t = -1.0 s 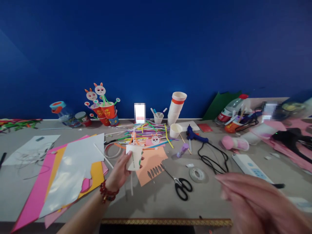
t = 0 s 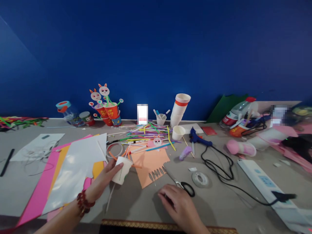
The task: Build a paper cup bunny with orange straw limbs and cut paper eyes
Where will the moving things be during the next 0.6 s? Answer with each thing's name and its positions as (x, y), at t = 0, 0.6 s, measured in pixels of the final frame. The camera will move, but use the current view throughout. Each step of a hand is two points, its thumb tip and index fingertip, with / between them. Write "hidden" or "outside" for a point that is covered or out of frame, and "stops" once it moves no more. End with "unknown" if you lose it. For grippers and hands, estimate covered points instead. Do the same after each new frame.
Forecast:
left hand: (124, 163)/(123, 161) (124, 162)/(119, 153)
right hand: (161, 194)/(161, 200) (170, 195)/(168, 200)

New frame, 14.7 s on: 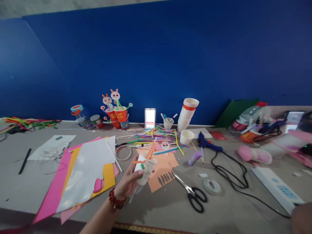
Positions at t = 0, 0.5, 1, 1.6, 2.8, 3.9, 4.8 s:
white paper cup with orange straws: (145, 169) (145, 169) (145, 168) (145, 172) (150, 170) (142, 181) (141, 183)
left hand: (142, 170)/(142, 153) (143, 171)/(144, 154) (144, 172)/(142, 153) (140, 162)/(150, 159) (148, 169)/(151, 157) (141, 179)/(144, 167) (139, 182)/(140, 165)

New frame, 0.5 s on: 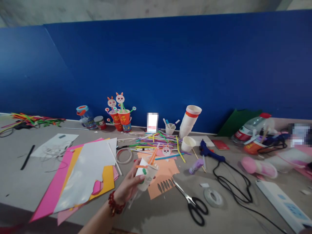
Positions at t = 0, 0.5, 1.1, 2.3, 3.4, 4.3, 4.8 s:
white paper cup with orange straws: (145, 174) (145, 173) (146, 177) (150, 175) (142, 187) (141, 189) (135, 177)
pink paper bunny face cutout: (166, 151) (166, 151) (166, 151) (166, 151) (166, 151) (165, 149) (164, 175)
left hand: (144, 176)/(145, 158) (145, 177)/(143, 158) (141, 167)/(151, 164) (149, 174)/(152, 162) (141, 184)/(145, 172) (139, 188)/(140, 170) (137, 175)/(135, 167)

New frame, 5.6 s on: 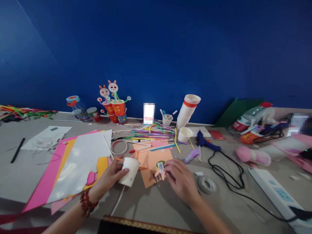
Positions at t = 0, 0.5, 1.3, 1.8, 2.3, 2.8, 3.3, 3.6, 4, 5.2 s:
white paper cup with orange straws: (129, 172) (128, 170) (133, 174) (141, 184) (135, 176) (127, 168) stops
pink paper bunny face cutout: (161, 167) (159, 160) (159, 161) (159, 161) (159, 161) (159, 161) (159, 161) (159, 161) (159, 161) (154, 169)
purple glue stick: (192, 156) (192, 156) (192, 156) (192, 156) (193, 157) (182, 167) (171, 189) (176, 185) (191, 157) (168, 169)
purple glue stick cap: (195, 152) (195, 152) (195, 152) (195, 152) (197, 150) (178, 160) (162, 185) (160, 181) (145, 184) (139, 179)
left hand: (129, 167)/(125, 157) (126, 165)/(123, 158) (130, 174)/(131, 162) (137, 184)/(137, 166) (133, 174)/(129, 161) (119, 166)/(111, 152) (161, 187)/(164, 180) (164, 187)/(159, 182) (150, 188)/(149, 194) (151, 172)/(150, 178)
right hand: (168, 170)/(164, 173) (166, 163)/(160, 163) (207, 187)/(204, 183) (191, 163)/(198, 164) (190, 156)/(189, 156) (182, 165)/(180, 164) (167, 189)/(165, 187) (165, 181)/(169, 182) (186, 159)/(184, 148) (157, 172)/(163, 162)

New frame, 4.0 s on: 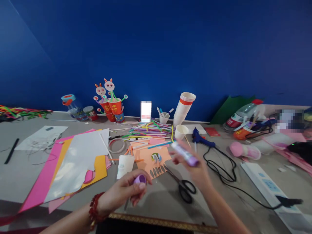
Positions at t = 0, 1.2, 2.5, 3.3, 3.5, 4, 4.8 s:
pink paper bunny face cutout: (156, 158) (151, 167) (149, 171) (149, 173) (150, 172) (150, 173) (148, 168)
purple glue stick: (185, 153) (165, 166) (165, 182) (163, 180) (165, 184) (162, 181) (175, 179)
purple glue stick cap: (140, 181) (136, 176) hidden hidden hidden hidden (139, 180)
left hand: (145, 184)/(145, 190) (147, 169)/(146, 175) (143, 172)/(146, 180) (145, 171)/(149, 180) (145, 171)/(149, 180) (146, 171)/(149, 182) (141, 165)/(145, 172)
right hand: (181, 156)/(179, 145) (153, 169)/(159, 159) (161, 180)/(158, 171) (160, 176)/(157, 170) (161, 178)/(157, 171) (162, 177)/(157, 171) (170, 174)/(167, 169)

